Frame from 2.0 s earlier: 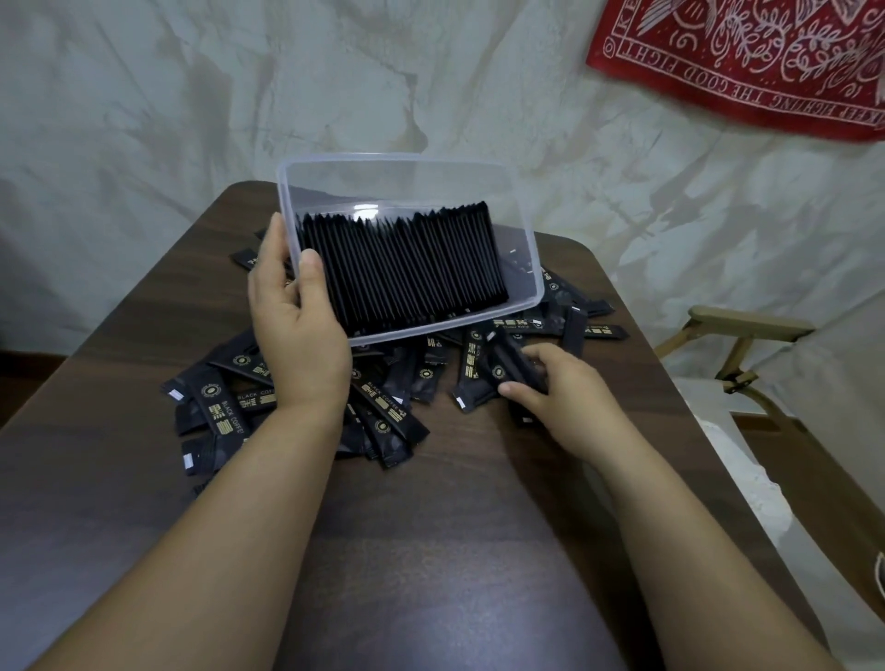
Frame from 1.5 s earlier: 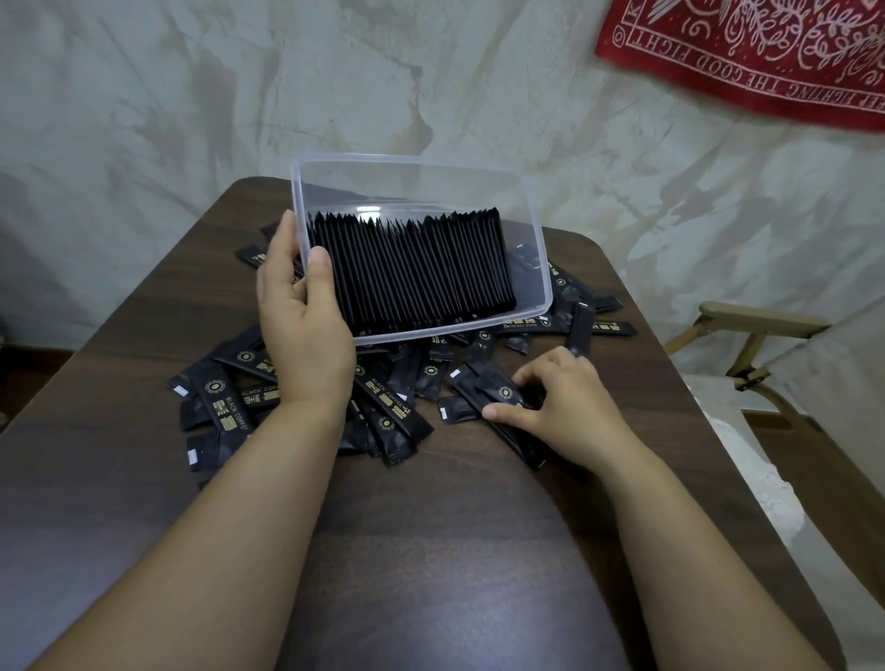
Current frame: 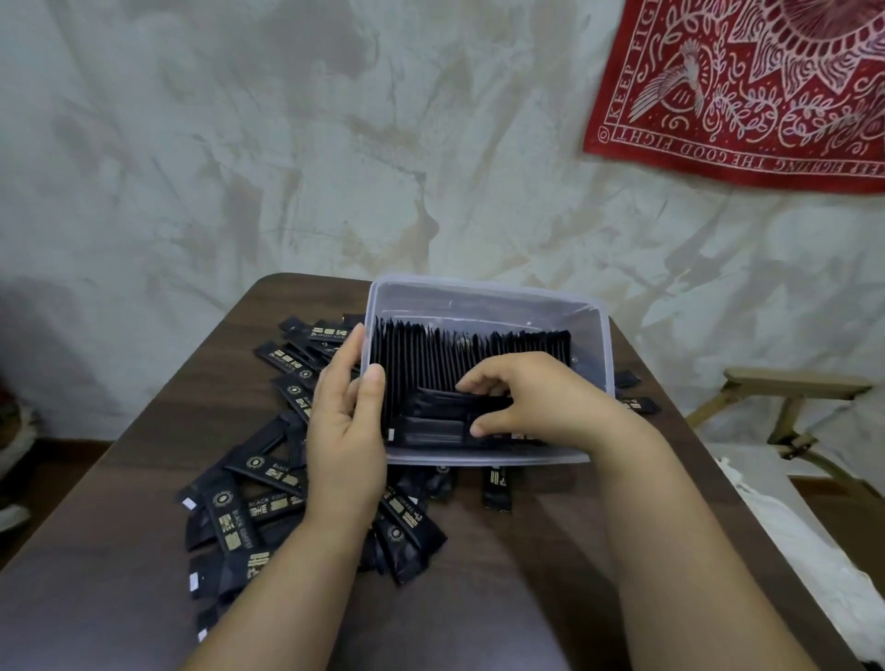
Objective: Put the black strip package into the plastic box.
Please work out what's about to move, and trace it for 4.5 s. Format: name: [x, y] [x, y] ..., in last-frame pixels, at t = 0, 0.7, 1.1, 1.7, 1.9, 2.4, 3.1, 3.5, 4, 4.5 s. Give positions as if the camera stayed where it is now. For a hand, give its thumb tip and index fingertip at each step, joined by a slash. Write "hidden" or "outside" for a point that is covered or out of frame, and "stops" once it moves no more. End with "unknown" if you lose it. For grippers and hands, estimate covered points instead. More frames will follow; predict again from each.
black sachet: hidden [500, 331] [527, 315] [505, 329] [497, 362] [496, 389] hidden hidden hidden hidden
black sachet: hidden hidden hidden hidden hidden [451, 441] [460, 444] [539, 402] [526, 328] [512, 340]
right hand: [467, 429]/[449, 386] [513, 344]/[518, 343] [521, 344]/[534, 334] [501, 351]/[518, 353] [498, 383]/[512, 379] [493, 379]/[504, 382] [498, 451]/[487, 432] [516, 379]/[523, 382] [539, 300]/[550, 317] [515, 319]/[528, 329]

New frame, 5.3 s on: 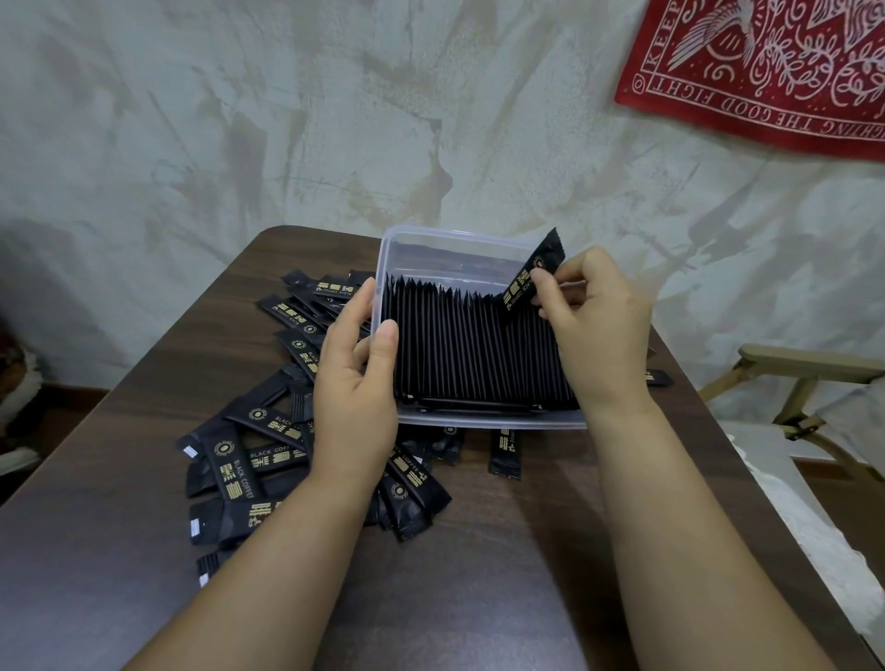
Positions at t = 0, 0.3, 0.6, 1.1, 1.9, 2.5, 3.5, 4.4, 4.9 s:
black sachet: [528, 275] [518, 296] [511, 345] [509, 351] hidden hidden hidden hidden hidden
black sachet: hidden hidden hidden [463, 404] [475, 377] [551, 263] [512, 353] hidden hidden
black sachet: hidden hidden hidden hidden hidden hidden [468, 412] [463, 415] [537, 287]
right hand: [538, 266]/[552, 282] [522, 285]/[536, 293] [503, 331]/[514, 325] [503, 329]/[508, 324] [480, 366]/[474, 373] [548, 271]/[558, 285] [504, 337]/[515, 339] [485, 425]/[475, 412] [542, 275]/[550, 285]

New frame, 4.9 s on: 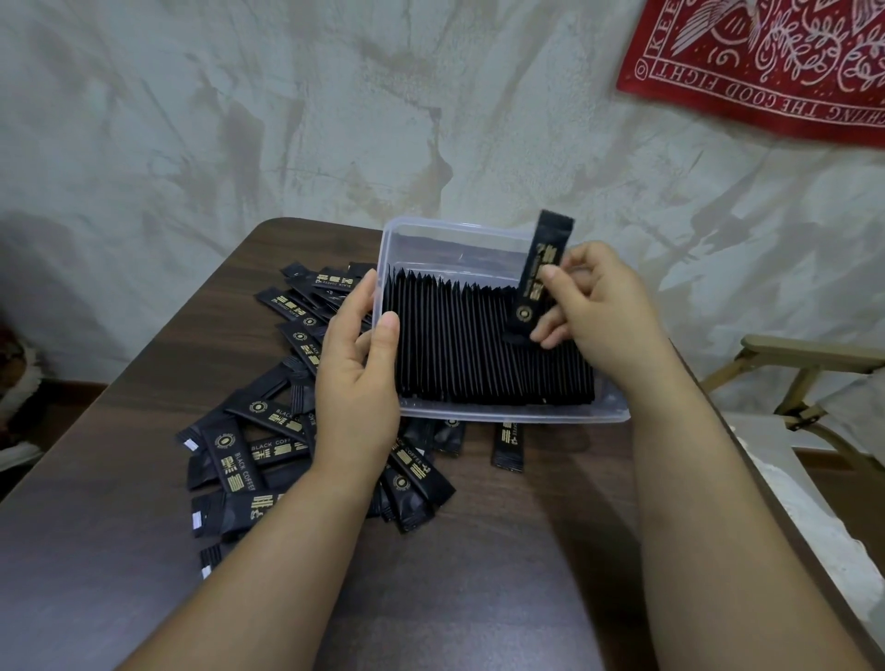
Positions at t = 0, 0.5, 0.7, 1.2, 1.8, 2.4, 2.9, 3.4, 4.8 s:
black sachet: [539, 277] [558, 251] [551, 260] [553, 260] [552, 254] [531, 299] [515, 332] [513, 344] hidden
right hand: [544, 264]/[552, 274] [548, 261]/[562, 260] [541, 270]/[557, 273] [541, 269]/[554, 278] [543, 261]/[553, 266] [526, 308]/[536, 309] [512, 315]/[522, 320] [507, 325]/[510, 332] [506, 385]/[500, 355]

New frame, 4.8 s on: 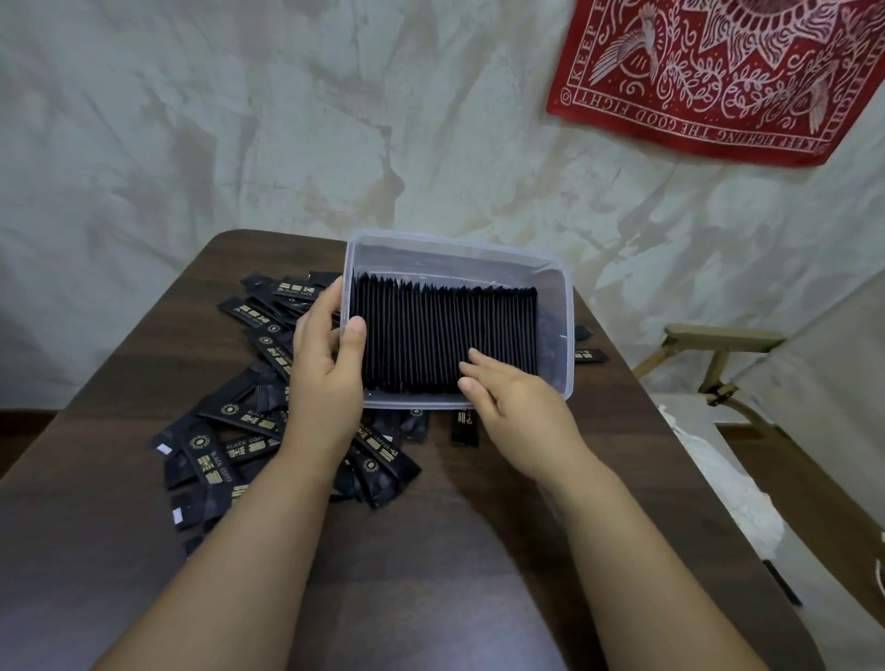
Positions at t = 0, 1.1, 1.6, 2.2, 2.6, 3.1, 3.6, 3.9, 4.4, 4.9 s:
clear plastic box: [458, 321] [325, 291] [354, 290] [390, 305] [393, 303] stops
bunch of black sachets: hidden [407, 447] [426, 454] [471, 441] [493, 432] [532, 441] [569, 418] [553, 353] [390, 269] [380, 349]
loose pile of black sachets: hidden [368, 456] [383, 464] [428, 442] [436, 427] [447, 440] [467, 480] stops
left hand: [352, 315]/[347, 274] [191, 295]/[163, 255] [230, 296]/[204, 257] [276, 311]/[251, 265] [281, 306]/[258, 262] [284, 304]/[260, 260] [285, 306]/[262, 264] [290, 305]/[269, 262] stops
right hand: [461, 374]/[455, 349] [380, 495]/[357, 435] [402, 502]/[392, 431] [447, 475]/[469, 390] [453, 460]/[497, 395] [495, 460]/[501, 418] [546, 430]/[548, 401] [527, 358]/[535, 337] [374, 286]/[372, 248] [375, 354]/[354, 309]

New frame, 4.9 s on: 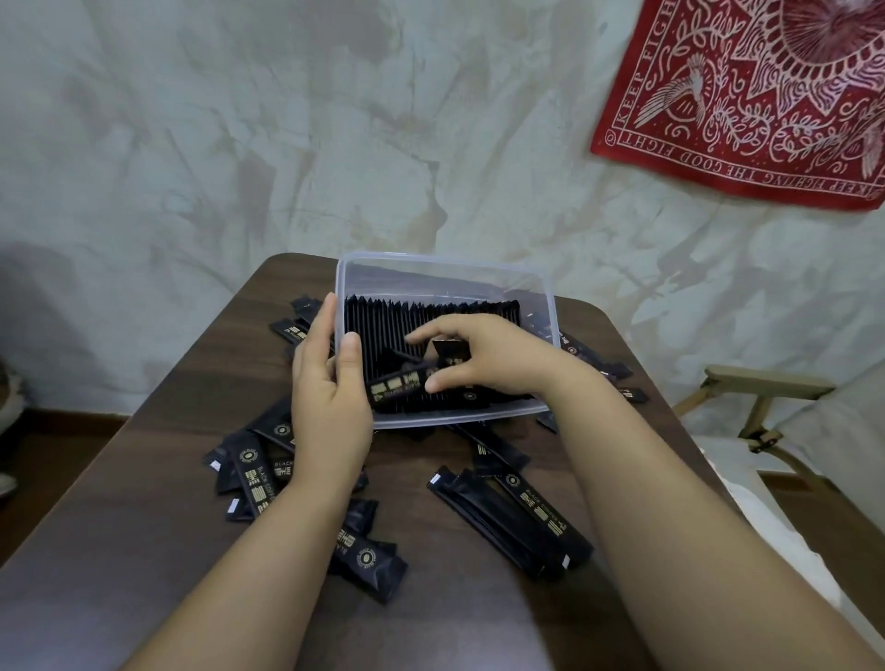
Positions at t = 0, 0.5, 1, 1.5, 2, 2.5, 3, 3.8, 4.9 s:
bunch of black sachets: [426, 379] [437, 391] [430, 396] [430, 395] [429, 396] [433, 398] [444, 401] [441, 404] [424, 412]
black sachet: hidden [496, 347] [510, 287] [496, 280] [482, 313] [474, 329] [469, 337] [475, 349] hidden
left hand: [346, 333]/[329, 288] [346, 333]/[330, 289] [348, 333]/[331, 289] [347, 332]/[330, 290] [347, 332]/[329, 290] [347, 333]/[329, 289] [351, 333]/[334, 289] [355, 336]/[341, 288] [360, 337]/[349, 290]
right hand: [421, 384]/[402, 338] [457, 339]/[478, 345] [500, 298]/[504, 295] [489, 283]/[496, 287] [475, 317]/[482, 319] [467, 332]/[479, 315] [466, 331]/[477, 333] [466, 356]/[460, 302] [437, 371]/[428, 341]

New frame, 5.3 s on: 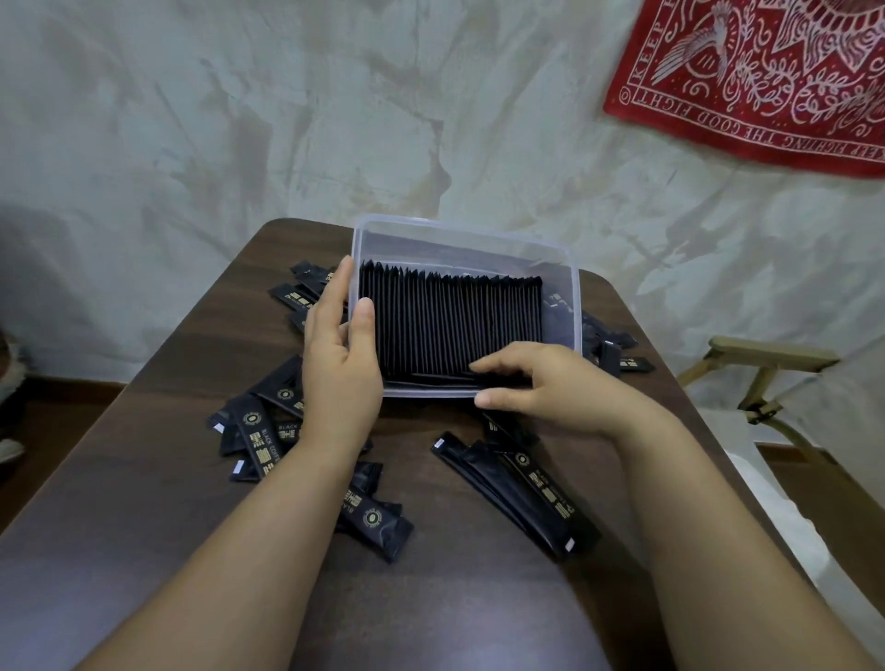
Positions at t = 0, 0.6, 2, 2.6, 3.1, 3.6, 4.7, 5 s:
clear plastic box: [465, 307] [467, 311] [474, 311] [478, 312] [479, 313] [479, 313] [467, 301] [439, 290]
bunch of black sachets: [442, 380] [438, 385] [393, 320] [399, 322] [400, 324] [392, 326] [367, 318] [351, 313]
left hand: [360, 301]/[346, 256] [359, 301]/[347, 255] [365, 302]/[357, 258] [369, 310]/[362, 264] [368, 315]/[362, 264] [367, 317]/[361, 266] [337, 296]/[329, 260] [314, 293]/[303, 255]
right hand: [473, 398]/[464, 365] [447, 394]/[430, 367] [384, 320]/[389, 306] [384, 304]/[383, 312] [385, 301]/[385, 291] [378, 327]/[388, 297] [392, 322]/[389, 300] [495, 407]/[485, 383]

